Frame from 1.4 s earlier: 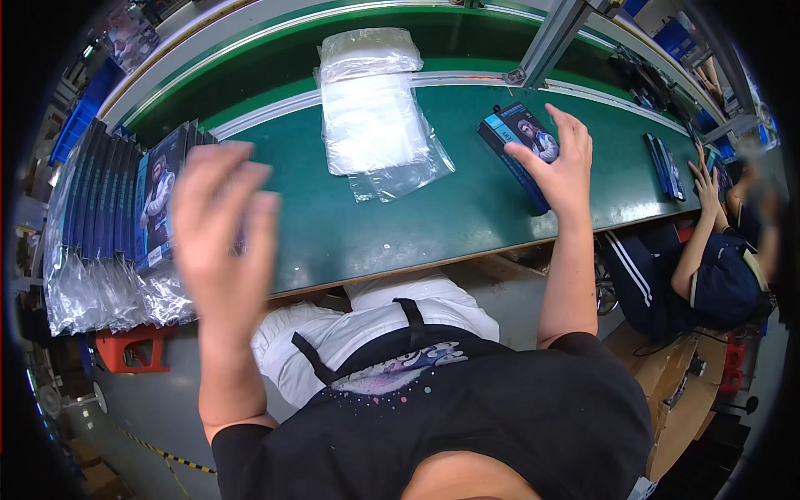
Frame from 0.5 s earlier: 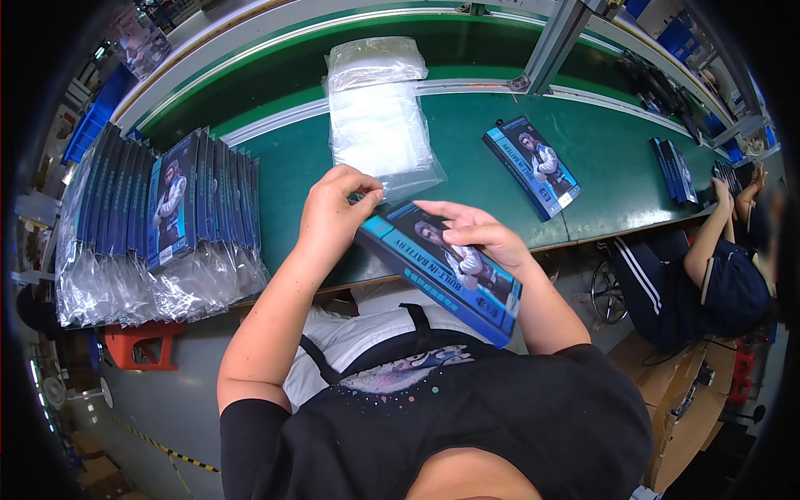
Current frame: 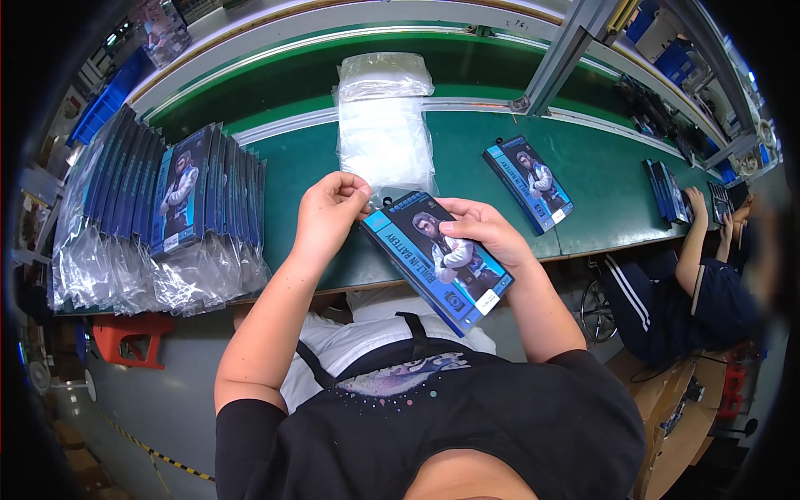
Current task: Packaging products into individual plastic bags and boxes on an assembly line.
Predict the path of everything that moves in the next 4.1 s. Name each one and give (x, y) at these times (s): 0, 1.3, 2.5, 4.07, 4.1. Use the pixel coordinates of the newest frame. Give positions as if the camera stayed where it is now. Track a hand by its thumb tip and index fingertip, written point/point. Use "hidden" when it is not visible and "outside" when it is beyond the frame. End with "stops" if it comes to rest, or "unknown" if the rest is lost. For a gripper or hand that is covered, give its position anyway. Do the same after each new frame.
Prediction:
blue battery box: (438, 260) (381, 253) (386, 243) (175, 190) (175, 190)
blue battery box: (529, 184) (529, 184) (529, 184) (523, 194) (519, 199)
clear plastic bag: (388, 160) (372, 237) (379, 251) (174, 202) (174, 202)
left hand: (367, 191)/(365, 188) (352, 193)/(367, 189) (338, 279)/(359, 248) (371, 208)/(378, 200) (372, 207)/(377, 200)
right hand: (444, 228)/(423, 205) (407, 261)/(411, 220) (447, 192)/(443, 188) (544, 170)/(507, 163) (535, 171)/(495, 169)

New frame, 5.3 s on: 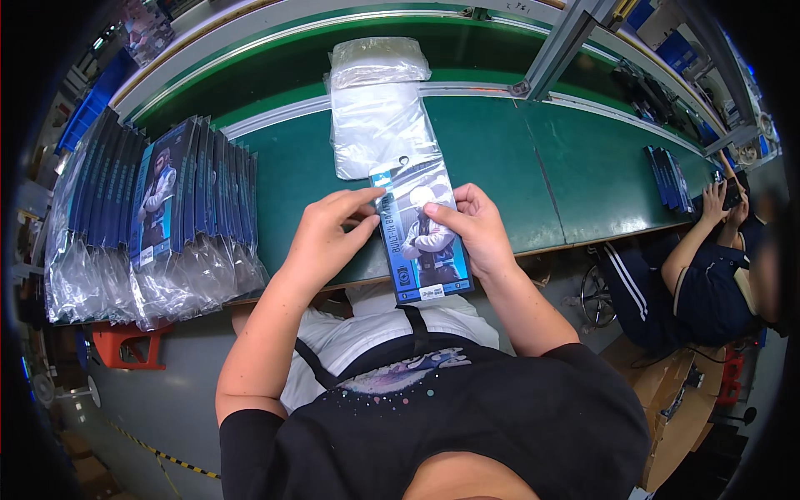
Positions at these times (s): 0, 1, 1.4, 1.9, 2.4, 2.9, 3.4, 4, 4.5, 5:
blue battery box: (422, 231) (511, 238) (418, 167) (359, 133) (385, 183) (172, 168) (150, 176) stops
stack of blue battery boxes: hidden hidden hidden (669, 179) (669, 179) (669, 179) (669, 179) (669, 179) (668, 178) (613, 152)
clear plastic bag: (402, 175) (511, 224) (408, 190) (359, 158) (380, 195) (169, 175) (149, 188) stops
left hand: (370, 216)/(374, 190) (393, 223)/(431, 223) (357, 198)/(387, 191) (317, 181)/(344, 163) (325, 232)/(351, 193) (164, 251)/(137, 205) (186, 199)/(163, 161) (459, 253)/(471, 212) unknown
right hand: (430, 206)/(439, 199) (561, 195)/(565, 190) (420, 243)/(410, 199) (376, 276)/(379, 279) (500, 165)/(496, 141) (504, 156)/(498, 158) (565, 156)/(559, 157) (702, 225)/(689, 228) (689, 198)/(686, 197) (636, 172)/(640, 176)

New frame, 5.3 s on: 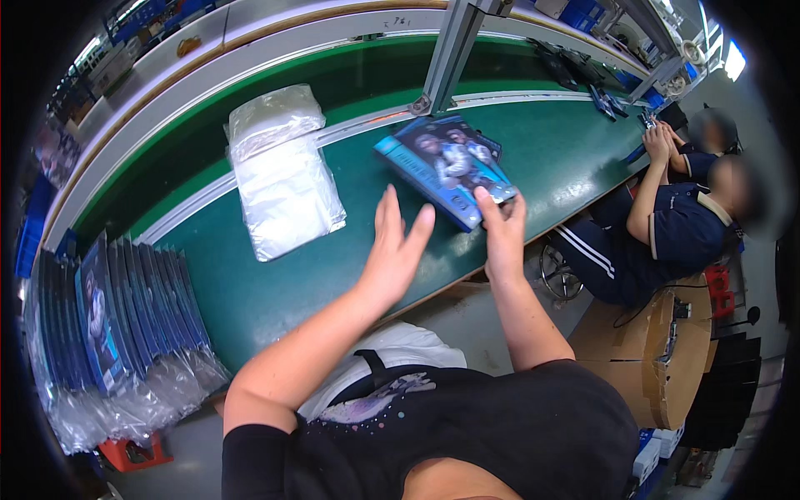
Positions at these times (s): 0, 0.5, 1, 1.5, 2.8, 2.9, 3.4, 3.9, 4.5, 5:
stack of blue battery boxes: (448, 169) (427, 164) (448, 172) (431, 201) (429, 162) stops
blue battery box: hidden hidden hidden hidden (456, 95) (445, 120) (324, 275) (332, 270) (332, 276) (318, 270)
clear plastic bag: hidden hidden hidden (288, 198) (288, 198) (288, 201) (285, 186) (283, 188) (283, 196) (292, 222)
left hand: (427, 215)/(387, 188) (399, 145)/(392, 148) (439, 163)/(417, 152) (420, 262)/(374, 179) (269, 243)/(276, 229) (267, 239)/(273, 225) (267, 239)/(270, 221) (259, 246)/(264, 231) (259, 259)/(266, 235) (262, 253)/(253, 230)
right hand: (486, 187)/(501, 182) (469, 170)/(499, 187) (452, 164)/(456, 145) (418, 265)/(423, 200) (432, 121)/(481, 88) (451, 121)/(443, 114) (326, 250)/(300, 234) (329, 249)/(318, 214) (330, 252)/(324, 226) (325, 247)/(329, 227)

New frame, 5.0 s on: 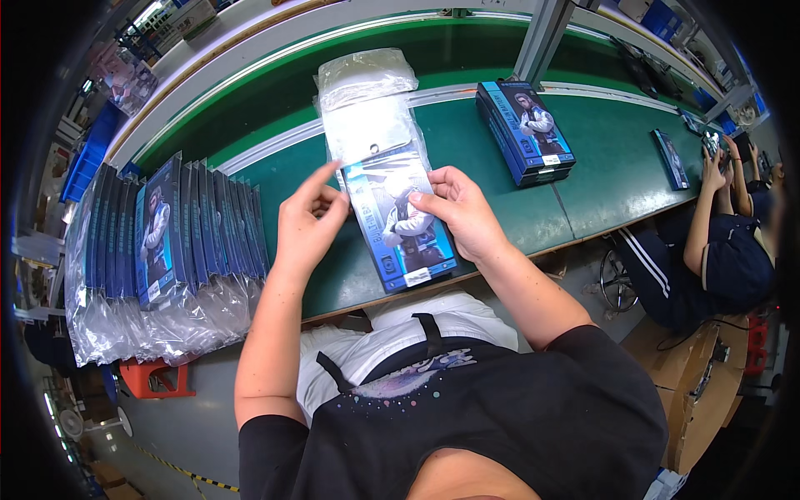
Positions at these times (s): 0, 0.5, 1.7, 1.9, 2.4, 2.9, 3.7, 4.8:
blue battery box: (400, 219) (368, 219) (310, 233) (132, 241) (148, 233) stops
blue battery box: hidden hidden hidden hidden (517, 110) (523, 150) (421, 228) (377, 131)
clear plastic bag: (381, 169) (355, 206) (304, 241) (133, 246) (148, 246) stops
left hand: (347, 193)/(340, 171) (331, 172)/(349, 164) (248, 317)/(230, 252) (155, 293)/(120, 256) (325, 232)/(330, 205) (364, 193)/(370, 183) (344, 194)/(351, 182) (395, 223)/(421, 208)
right hand: (412, 196)/(417, 180) (413, 271)/(408, 182) (458, 181)/(453, 170) (481, 163)/(473, 158) (497, 112)/(550, 94) (541, 126)/(490, 133) (423, 205)/(406, 180) (444, 207)/(435, 155)

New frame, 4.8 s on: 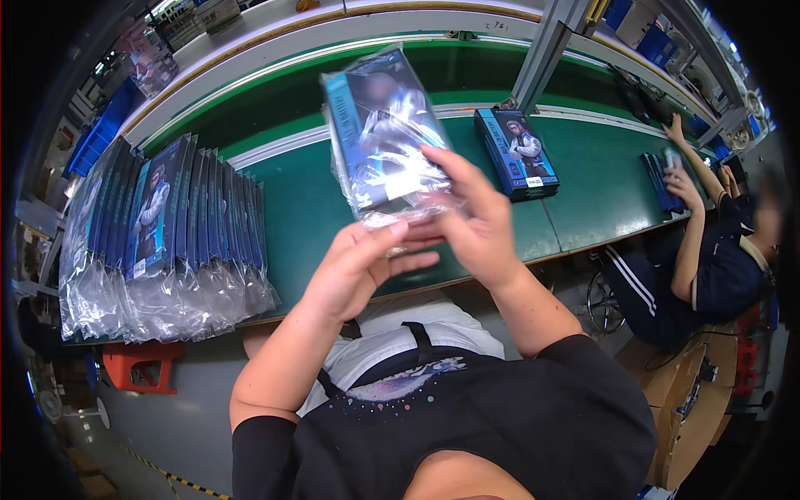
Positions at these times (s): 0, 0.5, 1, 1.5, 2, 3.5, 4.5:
blue battery box: (385, 135) (410, 226) (115, 205) (157, 182) stops
blue battery box: (519, 147) (519, 147) (519, 147) (519, 147) (511, 129) (409, 235) (373, 232)
clear plastic bag: (385, 144) (404, 235) (118, 211) (157, 193) stops
clear plastic bag: hidden hidden hidden (383, 159) (383, 159) (382, 162) (337, 186)
left hand: (395, 219)/(418, 210) (353, 264)/(365, 235) (131, 271)/(97, 229) (154, 198)/(142, 179) (361, 221)/(373, 210) (347, 212)/(359, 189) (339, 192)/(356, 185)
right hand: (441, 209)/(436, 159) (371, 323)/(349, 303) (463, 177)/(460, 166) (523, 139)/(518, 138) (488, 150)/(531, 125) (411, 209)/(413, 204) (408, 277)/(401, 212)

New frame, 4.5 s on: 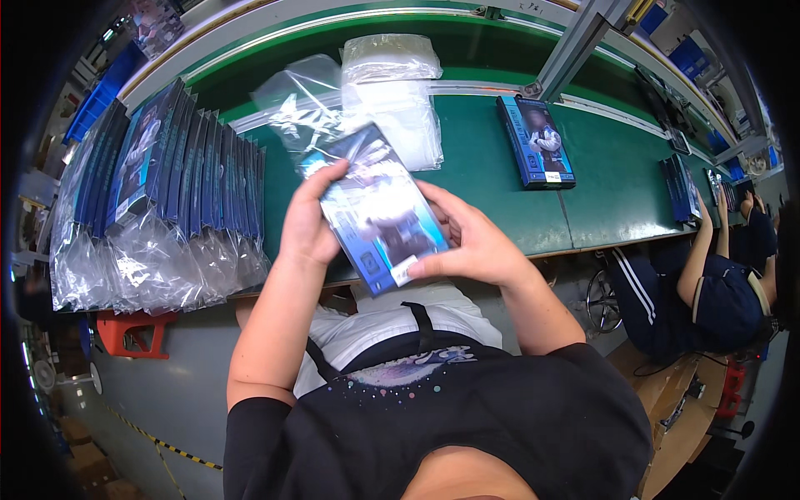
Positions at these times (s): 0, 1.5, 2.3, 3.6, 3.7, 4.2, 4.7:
blue battery box: (379, 210) (352, 115) (123, 147) (132, 153) stops
clear plastic bag: (344, 156) (353, 144) (123, 157) (130, 167) stops
left hand: (345, 163)/(364, 157) (310, 177)/(330, 144) (128, 236)/(87, 191) (146, 251)/(95, 223) (165, 263)/(115, 240) (172, 244)/(117, 237) (345, 285)/(344, 259)
right hand: (414, 261)/(411, 189) (389, 243)/(386, 246) (498, 164)/(495, 150) (231, 61)/(232, 66) (213, 38)/(215, 52) (186, 32)/(174, 70) (366, 93)/(366, 98)

